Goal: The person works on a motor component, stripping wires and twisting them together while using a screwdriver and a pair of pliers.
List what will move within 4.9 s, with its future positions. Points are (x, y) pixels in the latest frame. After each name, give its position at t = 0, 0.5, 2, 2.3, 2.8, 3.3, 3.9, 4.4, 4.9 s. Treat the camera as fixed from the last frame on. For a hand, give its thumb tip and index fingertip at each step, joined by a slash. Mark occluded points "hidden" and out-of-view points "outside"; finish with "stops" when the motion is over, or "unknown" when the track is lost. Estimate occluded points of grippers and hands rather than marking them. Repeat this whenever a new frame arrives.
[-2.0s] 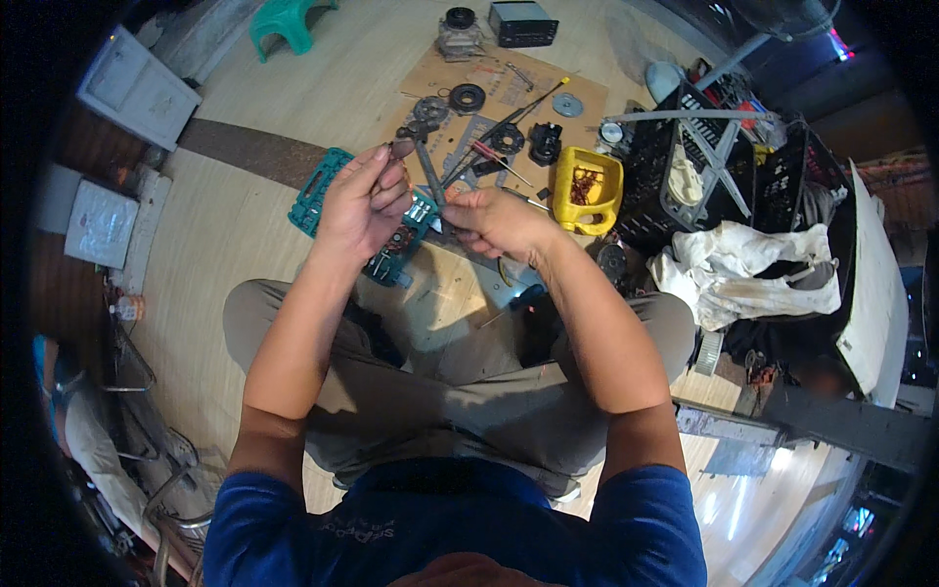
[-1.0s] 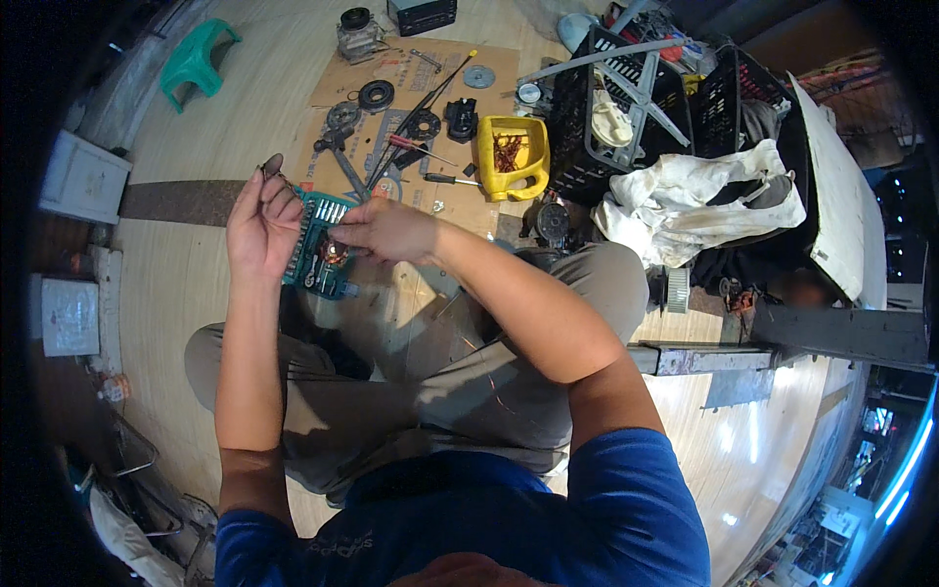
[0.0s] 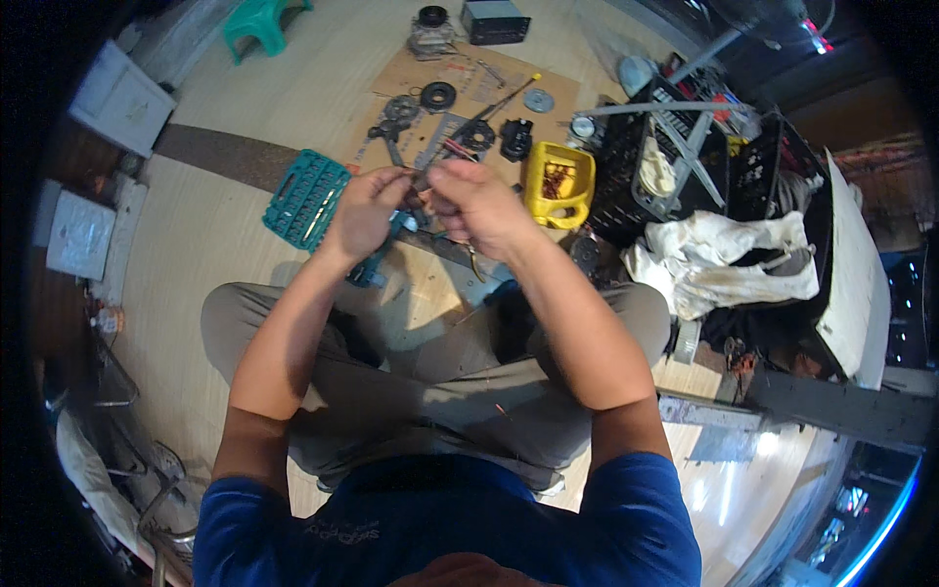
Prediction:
copper wire bundle: (417, 181) (389, 169) (369, 172) (402, 189) (390, 178) (375, 173) (409, 185) (371, 175) (417, 201)
left hand: (405, 178)/(419, 177) (381, 156)/(403, 148) (350, 153)/(377, 143) (385, 187)/(402, 191) (384, 160)/(406, 160) (355, 162)/(380, 164) (407, 188)/(414, 187) (360, 156)/(384, 149) (412, 218)/(412, 226)
right hand: (428, 172)/(430, 188) (410, 197)/(403, 210) (395, 216)/(389, 228) (424, 198)/(422, 210) (401, 208)/(394, 222) (415, 220)/(418, 231) (417, 193)/(413, 209) (394, 217)/(386, 226) (428, 200)/(433, 214)

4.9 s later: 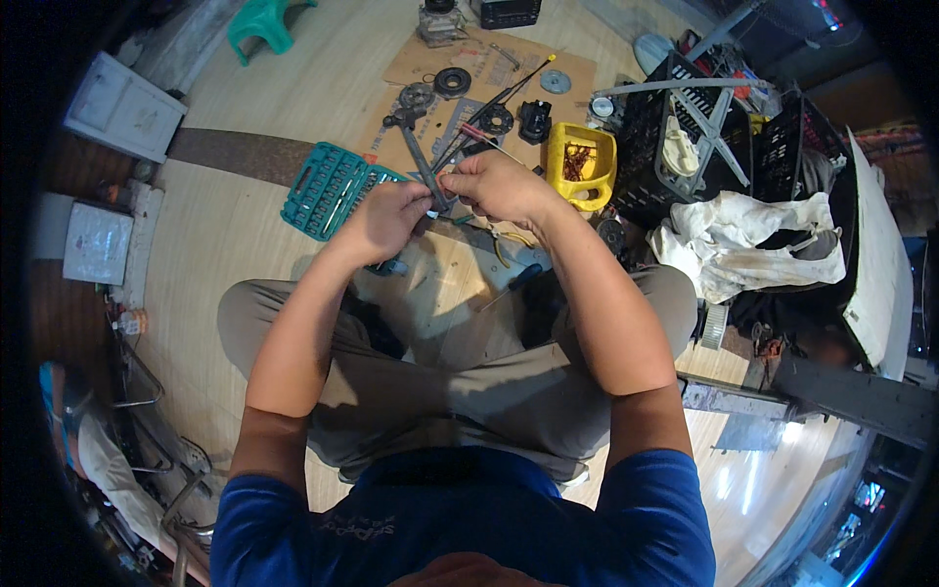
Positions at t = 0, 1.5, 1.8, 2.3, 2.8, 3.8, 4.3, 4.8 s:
copper wire bundle: (434, 186) (411, 182) (386, 171) (421, 174) (411, 172) (422, 178) (386, 169) (447, 201)
left hand: (430, 204)/(430, 212) (406, 165)/(426, 172) (371, 147)/(398, 139) (409, 171)/(426, 184) (409, 157)/(429, 157) (423, 176)/(439, 178) (374, 145)/(400, 143) (443, 209)/(447, 225)
right hand: (445, 185)/(451, 199) (420, 189)/(414, 205) (408, 202)/(402, 216) (442, 191)/(446, 204) (420, 185)/(417, 202) (427, 180)/(435, 195) (417, 205)/(417, 214) (448, 214)/(452, 206)

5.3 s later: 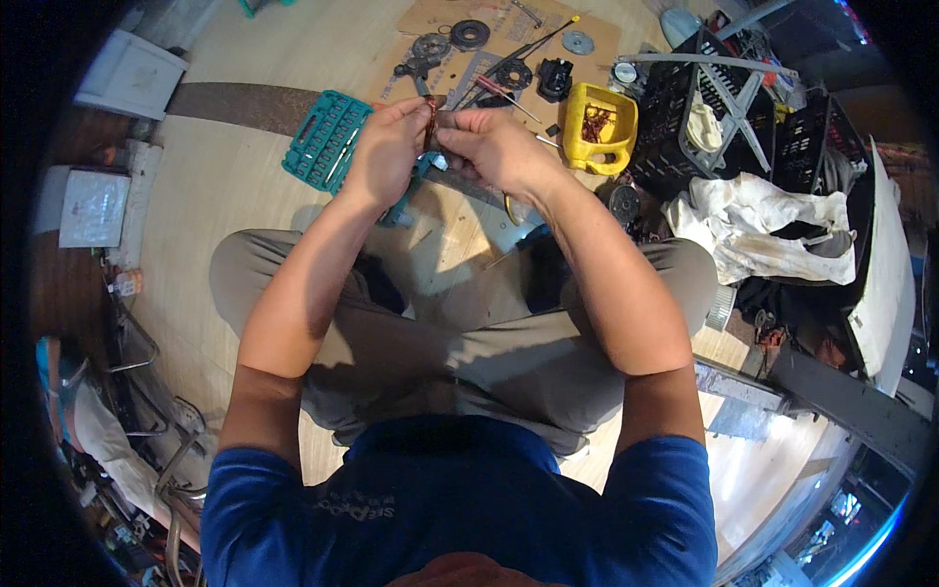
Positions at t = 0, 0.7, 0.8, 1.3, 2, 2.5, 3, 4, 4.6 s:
copper wire bundle: (431, 122) (404, 108) (406, 107) (410, 104) (403, 116) (441, 142) (447, 126) (453, 136) (455, 134)
left hand: (426, 106)/(445, 112) (391, 83)/(418, 80) (393, 83)/(421, 84) (402, 87)/(423, 98) (400, 88)/(420, 97) (432, 128)/(433, 149) (444, 136)/(448, 128) (461, 155)/(455, 128) (460, 150)/(459, 135)
right hand: (439, 135)/(429, 145) (427, 146)/(421, 150) (427, 151)/(423, 151) (441, 144)/(435, 141) (428, 135)/(426, 143) (452, 147)/(459, 145) (457, 117)/(467, 123) (460, 123)/(464, 120) (467, 124)/(469, 118)

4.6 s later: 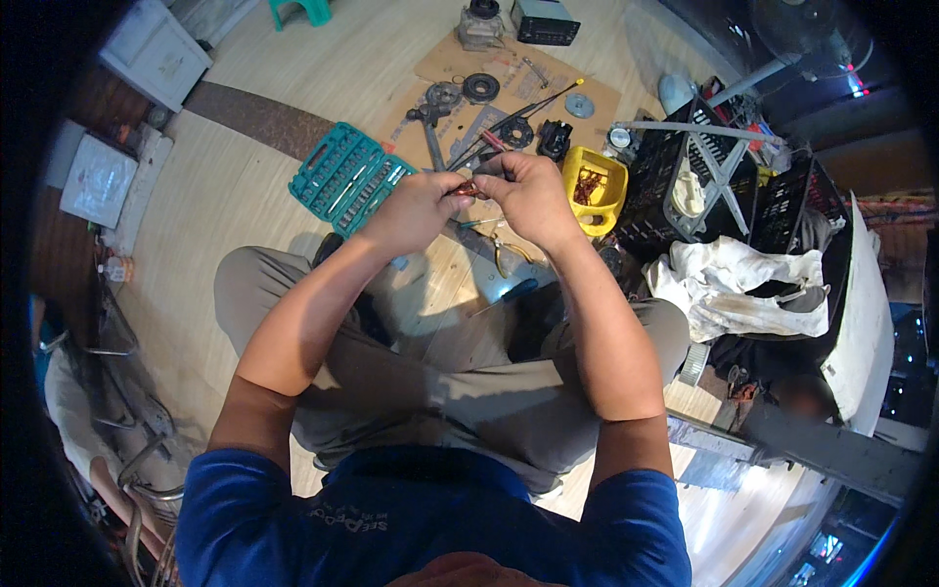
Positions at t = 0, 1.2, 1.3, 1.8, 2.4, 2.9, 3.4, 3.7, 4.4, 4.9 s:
copper wire bundle: (467, 189) (447, 278) (447, 283) (449, 294) (456, 271) (453, 274) (460, 268) (464, 266) (463, 258) (461, 258)
left hand: (470, 205)/(470, 190) (440, 285)/(435, 285) (439, 287)/(433, 286) (445, 293)/(436, 301) (439, 277)/(441, 275) (434, 280)/(427, 280) (440, 274)/(438, 279) (445, 273)/(435, 280) (440, 267)/(436, 259) (442, 269)/(439, 264)
right hand: (479, 182)/(481, 176) (470, 285)/(474, 276) (473, 290)/(475, 280) (468, 302)/(468, 294) (470, 279)/(479, 274) (468, 280)/(481, 273) (482, 274)/(488, 270) (488, 271)/(495, 267) (475, 266)/(488, 265) (475, 262)/(488, 257)

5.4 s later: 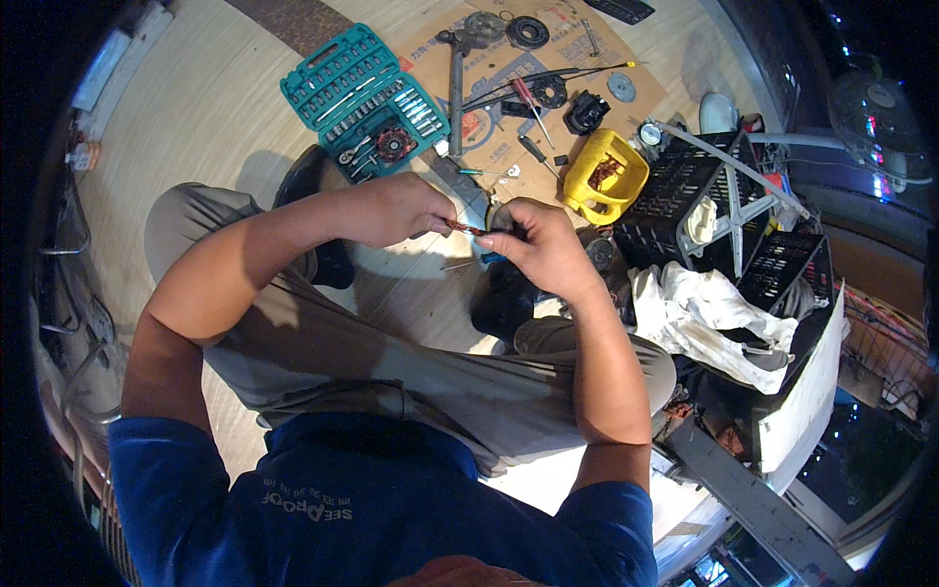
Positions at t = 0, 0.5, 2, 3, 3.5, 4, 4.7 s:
copper wire bundle: (465, 227) (464, 220) (478, 209) (483, 205) (480, 206) (495, 208) (495, 213)
left hand: (443, 230)/(444, 228) (444, 224)/(443, 223) (446, 202)/(446, 194) (468, 210)/(467, 204) (456, 209)/(447, 217) (471, 211)/(477, 220) (481, 224)/(474, 236)
right hand: (488, 241)/(505, 230) (485, 233)/(507, 227) (481, 228)/(492, 211) (481, 222)/(489, 211) (491, 219)/(501, 208) (505, 224)/(507, 207) (504, 230)/(503, 210)

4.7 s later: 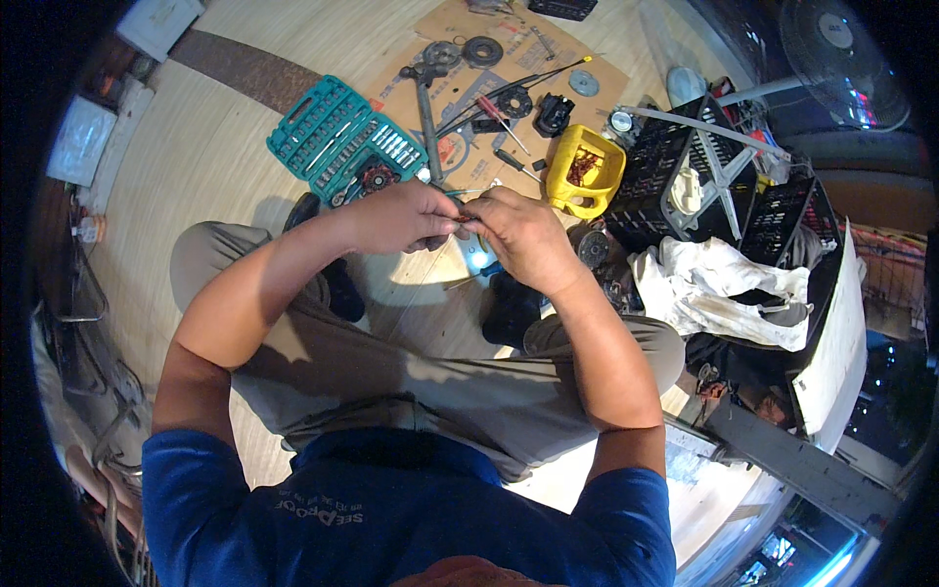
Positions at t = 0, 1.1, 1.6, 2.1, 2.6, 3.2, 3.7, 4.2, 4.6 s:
copper wire bundle: (465, 217) (458, 197) (468, 208) (455, 202) (451, 182) (441, 205) (451, 189) (465, 171) (463, 171)
left hand: (456, 230)/(452, 243) (444, 200)/(444, 207) (443, 224)/(451, 220) (430, 210)/(431, 209) (442, 192)/(443, 195) (446, 195)/(451, 212) (453, 194)/(452, 208) (454, 190)/(448, 192) (451, 189)/(450, 209)
right hand: (476, 230)/(471, 212) (474, 221)/(477, 209) (478, 208)/(480, 199) (460, 214)/(469, 208) (457, 191)/(457, 190) (466, 176)/(458, 177) (462, 174)/(458, 177) (466, 173)/(462, 180) (478, 174)/(470, 177)

